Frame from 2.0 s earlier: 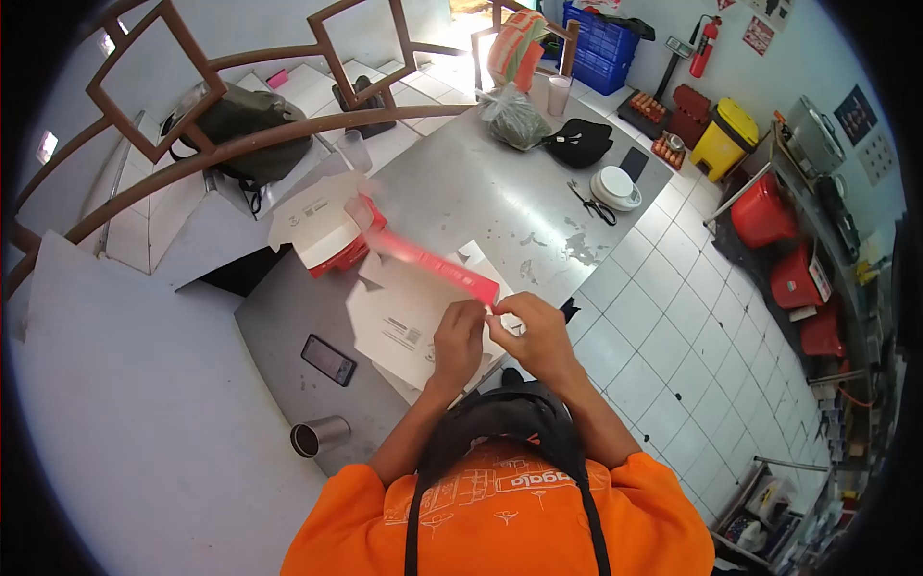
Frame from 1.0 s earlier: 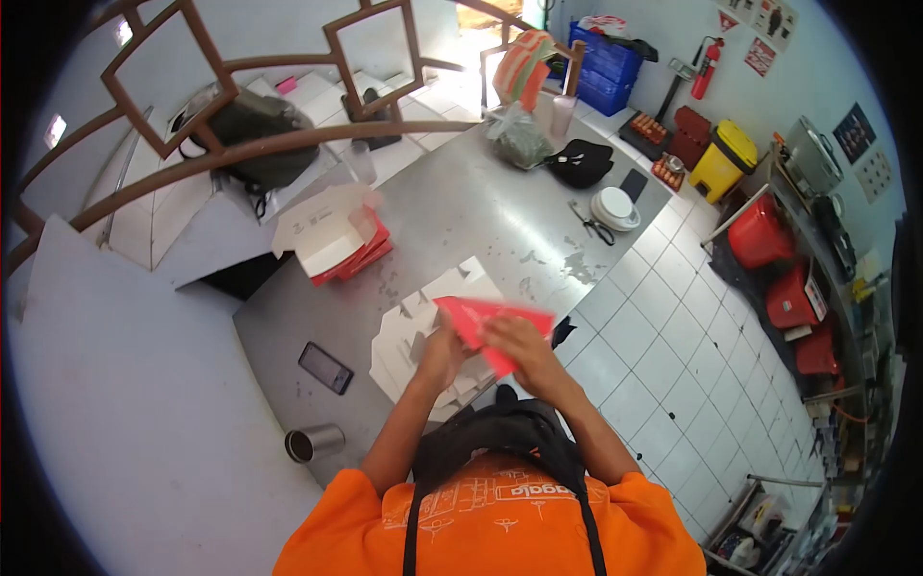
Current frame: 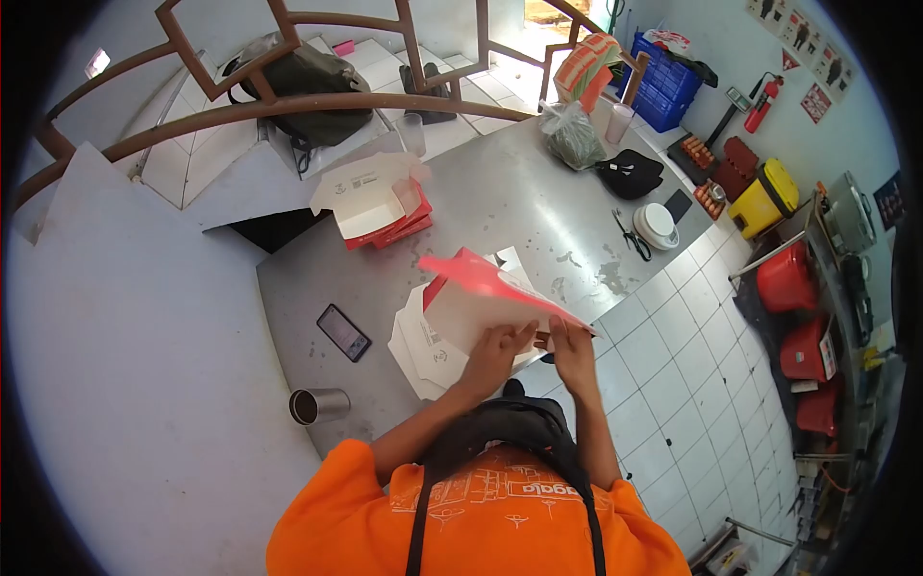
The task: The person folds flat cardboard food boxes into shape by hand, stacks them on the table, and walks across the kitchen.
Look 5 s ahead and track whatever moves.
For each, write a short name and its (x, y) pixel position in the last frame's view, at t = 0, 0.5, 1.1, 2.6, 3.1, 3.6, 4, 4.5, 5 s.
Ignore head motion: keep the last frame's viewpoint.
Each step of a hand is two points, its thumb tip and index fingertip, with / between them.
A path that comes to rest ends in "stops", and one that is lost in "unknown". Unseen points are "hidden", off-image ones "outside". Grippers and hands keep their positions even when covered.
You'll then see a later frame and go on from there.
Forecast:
red and white cardboard food box: (490, 305) (460, 359) (479, 335) (373, 190) stops
red and white cardboard food box: (425, 343) (425, 343) (425, 343) (478, 310) (462, 308) (506, 317) (512, 302) (490, 333) (479, 312)
left hand: (518, 348)/(527, 325) (493, 385)/(505, 358) (478, 375)/(502, 358) (489, 319)/(490, 319) (447, 262)/(460, 254) (503, 286)/(513, 300) (517, 318)/(520, 308) (510, 321)/(522, 315) (551, 357)/(549, 325)
right hand: (550, 328)/(543, 313) (509, 354)/(515, 336) (528, 311)/(525, 299) (564, 318)/(564, 321) (482, 349)/(493, 336) (512, 351)/(528, 328) (544, 337)/(552, 328) (526, 347)/(533, 330) (535, 356)/(535, 335)

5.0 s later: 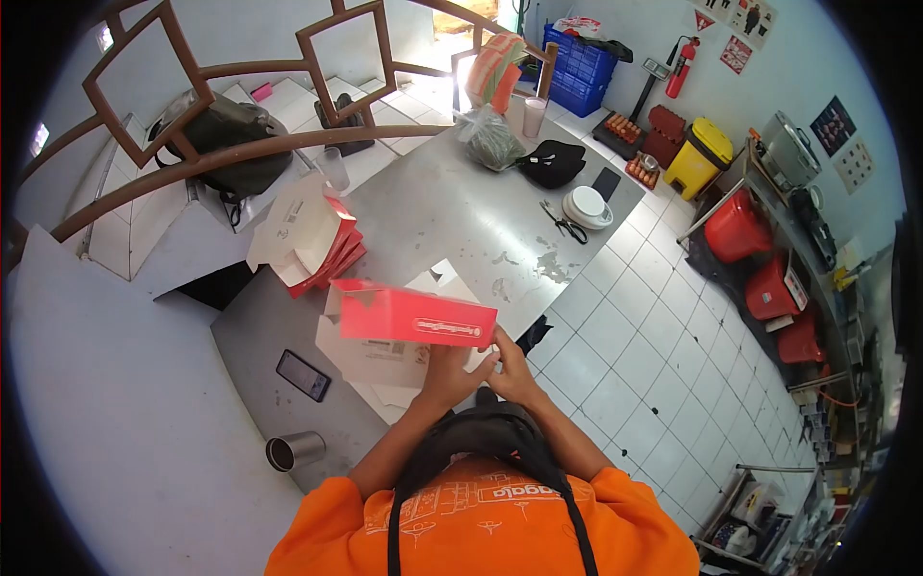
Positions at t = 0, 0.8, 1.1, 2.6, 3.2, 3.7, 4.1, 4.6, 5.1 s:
red and white cardboard food box: (411, 328) (476, 299) (446, 313) (375, 354) (365, 319) (294, 232) stops
red and white cardboard food box: (433, 285) (433, 285) (433, 285) (433, 285) (433, 285) (433, 285) (381, 334) (389, 337) (413, 328)
left hand: (495, 357)/(485, 327) (491, 371)/(496, 352) (442, 295)/(456, 284) (437, 352)/(441, 339) (378, 363)/(394, 341) (362, 282)/(351, 262) (469, 377)/(464, 351) (469, 375)/(461, 354) (428, 326)/(431, 331)
right hand: (480, 359)/(475, 340) (534, 306)/(536, 281) (511, 341)/(501, 314) (444, 352)/(443, 341) (445, 317)/(443, 308) (457, 338)/(463, 319) (475, 330)/(492, 322) (489, 320)/(494, 315) (514, 312)/(510, 323)

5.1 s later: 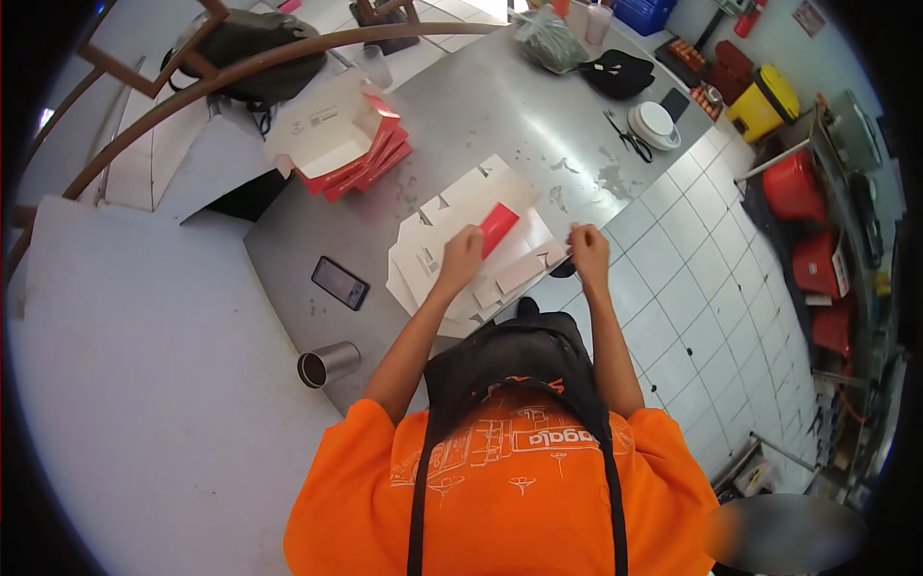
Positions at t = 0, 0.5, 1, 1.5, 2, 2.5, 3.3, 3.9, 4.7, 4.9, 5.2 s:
red and white cardboard food box: (473, 238) (404, 252) (521, 247) (557, 288) (590, 213) (491, 239) (600, 239) (569, 229) (592, 239) (595, 236) (575, 225)
left hand: (479, 231)/(481, 238) (396, 189)/(423, 175) (485, 229)/(505, 231) (525, 249)/(532, 231) (542, 252)/(550, 242) (516, 235)/(522, 218) (549, 233)/(563, 215) (575, 256)/(570, 227) (543, 220)/(545, 209) (555, 223)/(565, 228) (548, 220)/(568, 242)
right hand: (574, 224)/(568, 236) (479, 280)/(487, 262) (517, 257)/(520, 230) (552, 259)/(557, 241) (517, 248)/(547, 227) (570, 249)/(573, 239) (571, 251)/(579, 241) (548, 271)/(577, 213) (613, 270)/(616, 225) (562, 267)/(579, 222) (557, 279)/(564, 238)

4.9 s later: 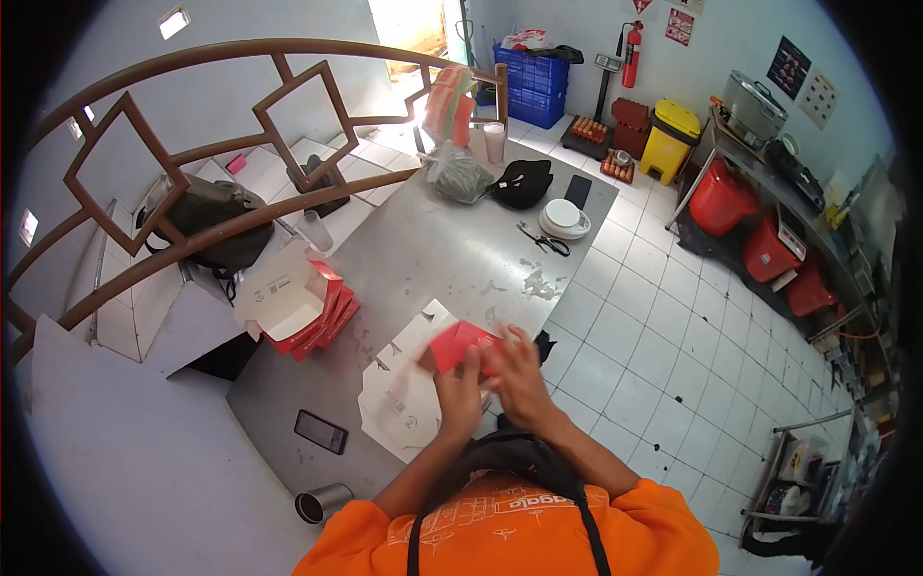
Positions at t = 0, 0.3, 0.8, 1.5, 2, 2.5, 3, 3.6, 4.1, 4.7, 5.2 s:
red and white cardboard food box: (459, 353) (451, 349) (435, 354) (415, 378) (391, 422) (382, 377) (270, 290) (277, 294) stops
red and white cardboard food box: (408, 389) (408, 389) (408, 389) (408, 389) (408, 389) (408, 389) (408, 389) (386, 384) (333, 375) (322, 394) (358, 388)
left hand: (470, 346)/(482, 346) (466, 344)/(490, 356) (456, 344)/(479, 348) (470, 409)/(460, 385) (420, 406)/(422, 391) (422, 401)/(432, 376) (337, 302)/(308, 286) (480, 408)/(467, 379) (420, 368)/(426, 365) (369, 356)/(387, 342) (404, 352)/(417, 347)
right hand: (485, 377)/(485, 339) (483, 388)/(478, 355) (481, 365)/(482, 333) (488, 378)/(477, 356) (434, 403)/(431, 386) (452, 339)/(446, 335) (463, 367)/(467, 354) (486, 363)/(496, 355) (478, 347)/(478, 342) (416, 395)/(421, 375) (440, 394)/(442, 368)

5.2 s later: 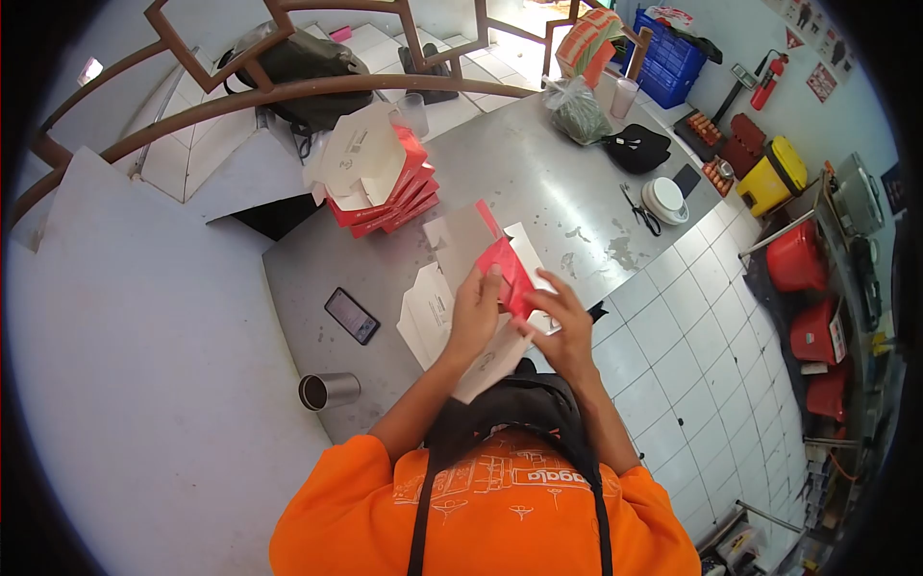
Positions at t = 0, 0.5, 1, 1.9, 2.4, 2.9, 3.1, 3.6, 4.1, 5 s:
red and white cardboard food box: (487, 295) (483, 275) (481, 311) (532, 278) (483, 275) (487, 268) (498, 266) (457, 330) (457, 319) (354, 158)
left hand: (496, 266)/(508, 265) (515, 299)/(511, 282) (515, 303)/(529, 292) (536, 329)/(542, 300) (506, 278)/(517, 281) (524, 304)/(522, 287) (519, 324)/(533, 297) (494, 337)/(497, 320) (499, 319)/(504, 303) (377, 195)/(374, 173)
right hand: (516, 324)/(529, 298) (529, 311)/(536, 298) (531, 316)/(536, 308) (577, 297)/(580, 266) (521, 326)/(521, 290) (532, 298)/(536, 273) (546, 294)/(548, 269) (510, 326)/(519, 297) (509, 317)/(515, 300) (503, 300)/(511, 287)

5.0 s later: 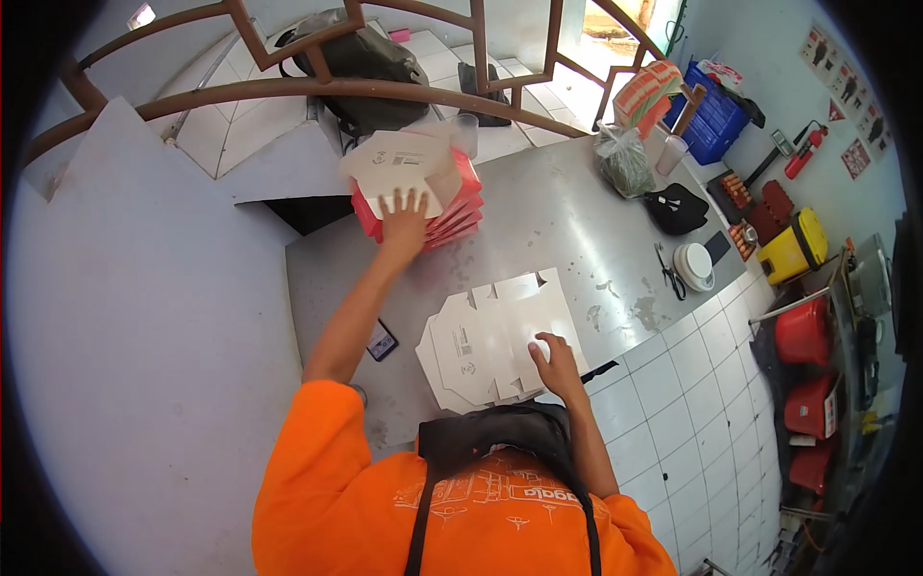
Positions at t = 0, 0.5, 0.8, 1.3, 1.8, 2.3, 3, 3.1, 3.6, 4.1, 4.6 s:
red and white cardboard food box: (498, 338) (499, 335) (499, 335) (502, 333) (496, 351) (523, 344) (489, 345) (501, 364) (502, 353) (529, 336) (505, 319)
left hand: (423, 217)/(425, 195) (542, 395)/(543, 356) (541, 369)/(539, 363) (533, 351)/(532, 350) (507, 304)/(524, 309) (534, 313)/(542, 319) (544, 358)/(551, 343) (540, 355)/(549, 346) (540, 363)/(549, 340) (550, 366)/(546, 341) (523, 313)/(539, 335)
right hand: (532, 348)/(541, 335) (562, 347)/(571, 346) (586, 335)/(589, 334) (583, 355)/(584, 357) (527, 360)/(526, 355) (543, 379)/(558, 354) (572, 366)/(576, 356) (558, 366)/(562, 353) (533, 376)/(548, 338) (584, 350)/(586, 321) (532, 386)/(526, 358)

